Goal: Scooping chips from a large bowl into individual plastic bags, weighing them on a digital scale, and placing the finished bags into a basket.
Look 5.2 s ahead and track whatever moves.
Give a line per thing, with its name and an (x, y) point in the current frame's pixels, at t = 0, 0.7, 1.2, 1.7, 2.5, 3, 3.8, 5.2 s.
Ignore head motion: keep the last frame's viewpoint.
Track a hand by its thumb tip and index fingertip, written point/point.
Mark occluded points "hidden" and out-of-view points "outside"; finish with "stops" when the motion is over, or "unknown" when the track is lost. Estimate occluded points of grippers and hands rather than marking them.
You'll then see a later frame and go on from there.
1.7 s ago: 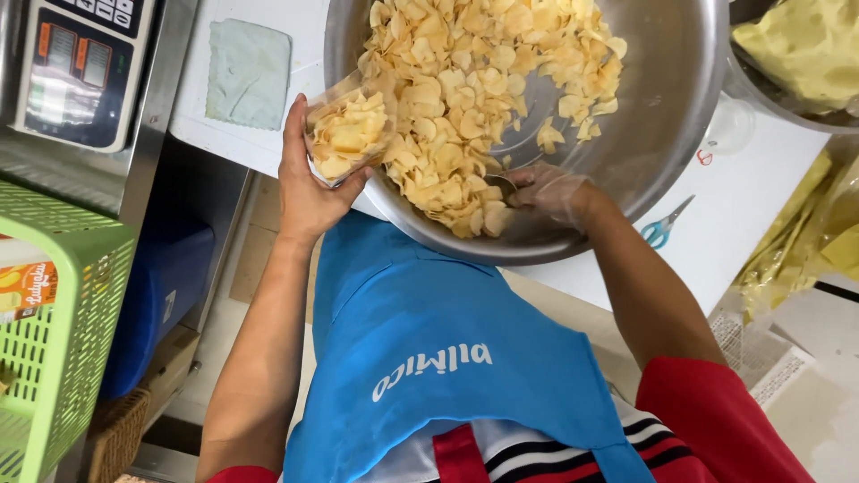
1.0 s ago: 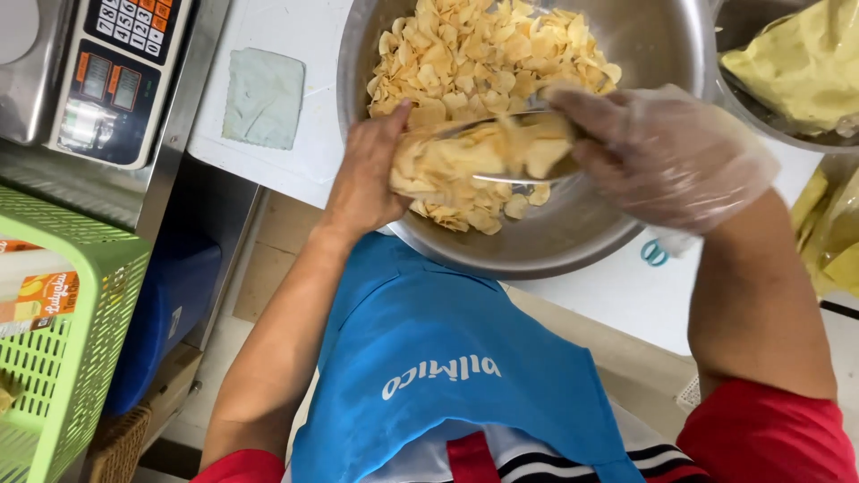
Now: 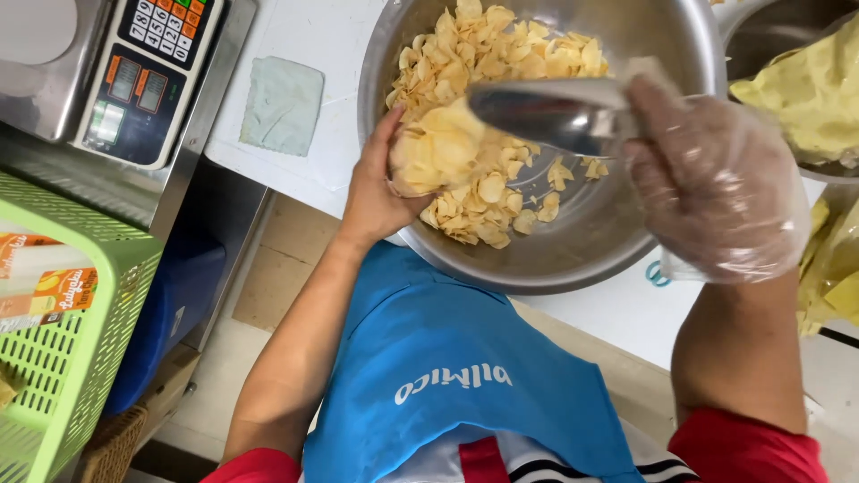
metal scoop: (548, 115) (445, 143) (447, 158) (573, 178) (614, 135) (586, 97) (543, 114) (561, 124)
clear plastic bag with orange label: (434, 149) (357, 168) (364, 160) (359, 153) (354, 154) (353, 157) (374, 161) (392, 171)
left hand: (443, 196)/(399, 107) (397, 194)/(327, 132) (398, 186)/(321, 127) (393, 186)/(315, 127) (392, 180)/(315, 123) (391, 184)/(313, 128) (398, 187)/(330, 123) (404, 202)/(345, 136)
right hand: (639, 123)/(641, 87) (488, 175)/(494, 135) (490, 184)/(495, 144) (609, 199)/(606, 181) (636, 146)/(637, 161) (604, 134)/(611, 136) (587, 137)/(575, 117) (599, 149)/(592, 132)

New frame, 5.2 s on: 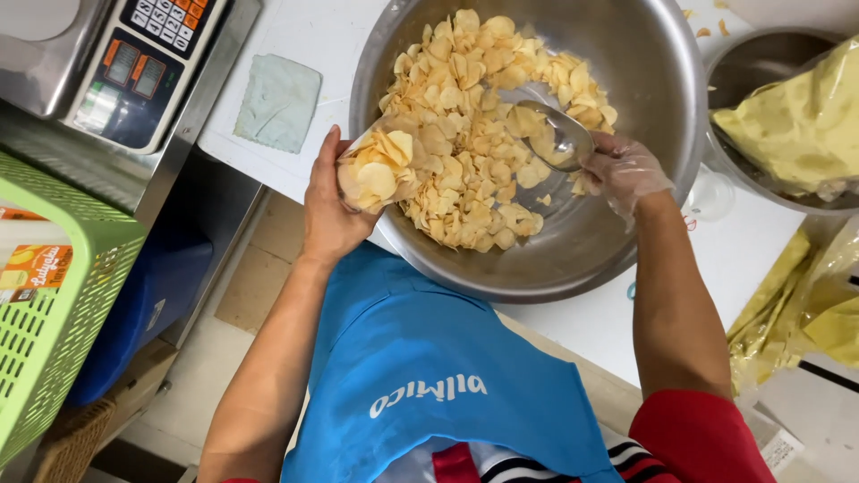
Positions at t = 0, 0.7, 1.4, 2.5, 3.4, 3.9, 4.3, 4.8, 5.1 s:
metal scoop: (550, 134) (458, 149) (475, 155) (526, 186) (513, 166) (471, 117) outside outside outside
clear plastic bag with orange label: (380, 166) (398, 165) (373, 158) outside outside outside outside outside outside
left hand: (390, 198)/(335, 128) (406, 201)/(355, 119) (388, 193)/(332, 110) outside outside outside unknown
right hand: (586, 160)/(579, 144) (536, 138)/(509, 90) (539, 175)/(529, 125) (539, 226)/(549, 203) (524, 207)/(538, 184) (514, 169)/(500, 144) outside outside outside

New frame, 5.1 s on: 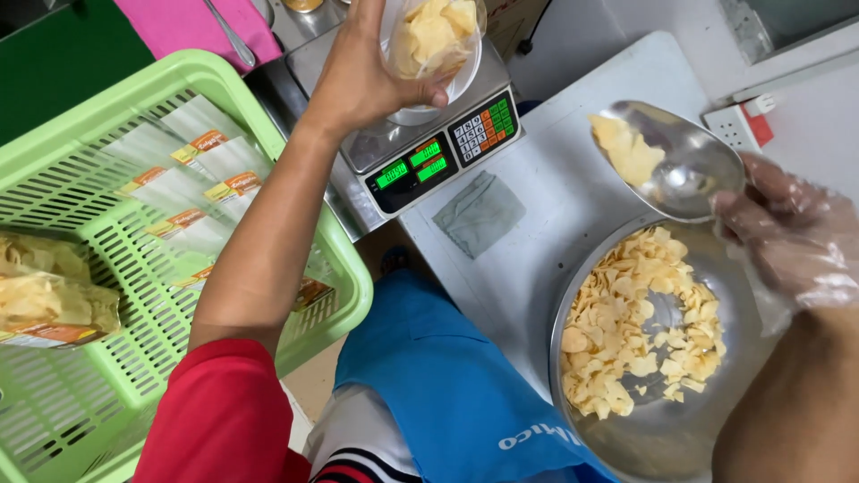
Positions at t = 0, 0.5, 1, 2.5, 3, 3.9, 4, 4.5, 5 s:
metal scoop: (671, 161) (547, 2) (642, 115) (642, 302) (592, 302) (575, 357) (573, 360) (597, 383) (683, 395)
clear plastic bag with orange label: (435, 38) (430, 40) (434, 45) hidden (76, 345) (69, 358) stops
clear plastic bag with orange label: (191, 275) (191, 275) (191, 275) (191, 275) (191, 275) (191, 275) (191, 275) (171, 282) (264, 249)
left hand: (448, 100)/outside (444, 122)/outside (438, 103)/(399, 4) unknown
right hand: (744, 183)/(718, 162) (618, 16)/(614, 15) (680, 155)/(669, 143) (646, 340)/(636, 324) (595, 339)/(586, 319) (574, 404)/(574, 383) (571, 408)/(574, 382) (591, 423)/(593, 406) (689, 425)/(691, 419)

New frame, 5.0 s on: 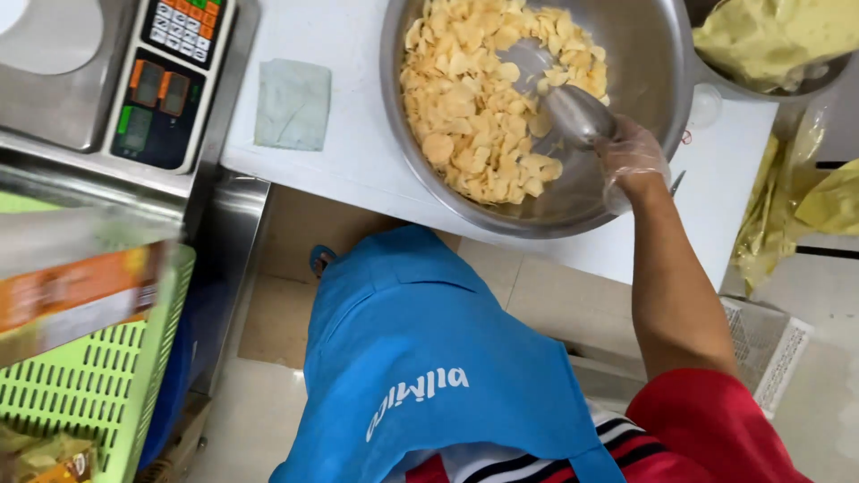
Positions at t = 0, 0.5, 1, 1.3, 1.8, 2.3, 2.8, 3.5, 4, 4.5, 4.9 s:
metal scoop: (578, 115) (545, 68) (518, 176) (556, 153) (569, 96) (530, 100) (548, 47) (597, 41) (541, 115) (511, 171) (505, 169)
clear plastic bag with orange label: (74, 282) (388, 162) (486, 92) (509, 91) (521, 108) (502, 111) (451, 118) (432, 116) (392, 101) (375, 100) (383, 103)
left hand: (35, 366)/(57, 354) (397, 207)/(375, 201) (498, 135)/(478, 128) (502, 120)/(495, 122) (525, 135)/(515, 144) (518, 136)/(516, 101) (450, 153)/(406, 91) (384, 120)/(405, 116) (370, 135)/(377, 100) (324, 118)/(359, 95) (332, 112)/(365, 98)
right hand: (600, 137)/(600, 130) (573, 95)/(577, 80) (548, 169)/(538, 156) (591, 136)/(568, 127) (634, 77)/(623, 71) (534, 73)/(557, 123) (640, 14)/outside (667, 44)/outside (575, 121)/(573, 107) (531, 176)/(524, 170) (545, 169)/(533, 165)

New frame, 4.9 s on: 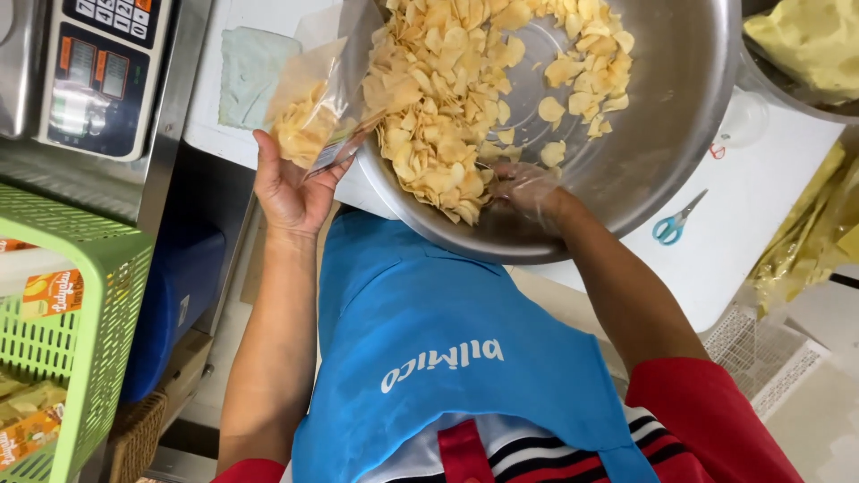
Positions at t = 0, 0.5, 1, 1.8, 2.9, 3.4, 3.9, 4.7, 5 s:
metal scoop: (472, 185) (576, 129) (563, 77) (516, 145) (565, 121) (530, 72) (538, 94) (393, 45) (374, 29)
clear plastic bag with orange label: (322, 114) (373, 117) (442, 117) (357, 92) (416, 127) (457, 108) (449, 125) (429, 145) (384, 153)
left hand: (249, 133)/(305, 104) (298, 125)/(339, 97) (359, 116)/(404, 106) (260, 103)/(331, 76) (333, 110)/(377, 99) (362, 104)/(412, 99) (369, 107)/(424, 105) (351, 120)/(378, 109) (306, 150)/(321, 103)
right hand: (515, 193)/(505, 184) (654, 142)/(624, 109) (658, 92)/(635, 39) (537, 146)/(539, 145) (657, 102)/(620, 102) (644, 110)/(621, 47) (629, 107)/outside (429, 97)/(435, 50) (405, 91)/(412, 55)

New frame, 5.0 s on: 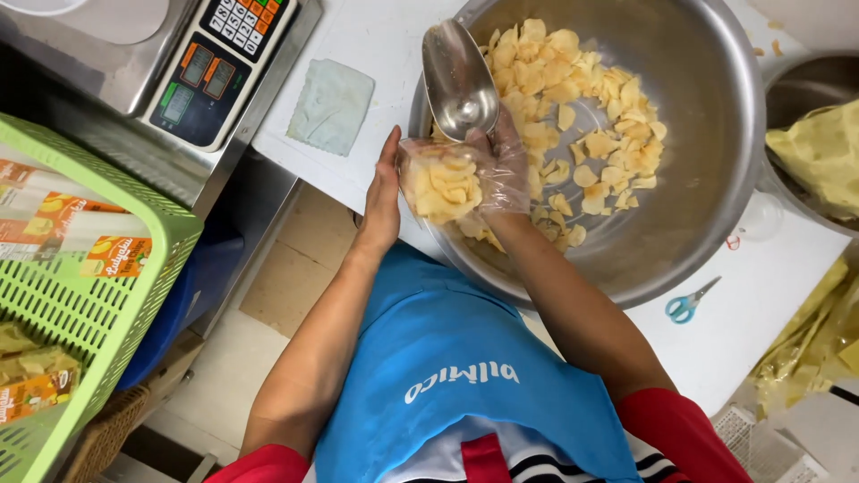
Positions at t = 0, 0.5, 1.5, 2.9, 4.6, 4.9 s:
metal scoop: (459, 81) (462, 71) (476, 66) (521, 227) (518, 166) (597, 126)
clear plastic bag with orange label: (446, 184) (449, 214) (447, 160) (418, 154) (473, 187) (445, 174)
left hand: (385, 167)/(398, 132) (453, 246)/(435, 162) (412, 159)/(417, 142) (438, 195)/(387, 131) (460, 208)/(438, 140) (454, 210)/(419, 140)
right hand: (473, 135)/(486, 106) (470, 118)/(477, 96) (472, 111)/(486, 98) (539, 243)/(537, 234) (604, 175)/(560, 125) (683, 141)/(677, 89)

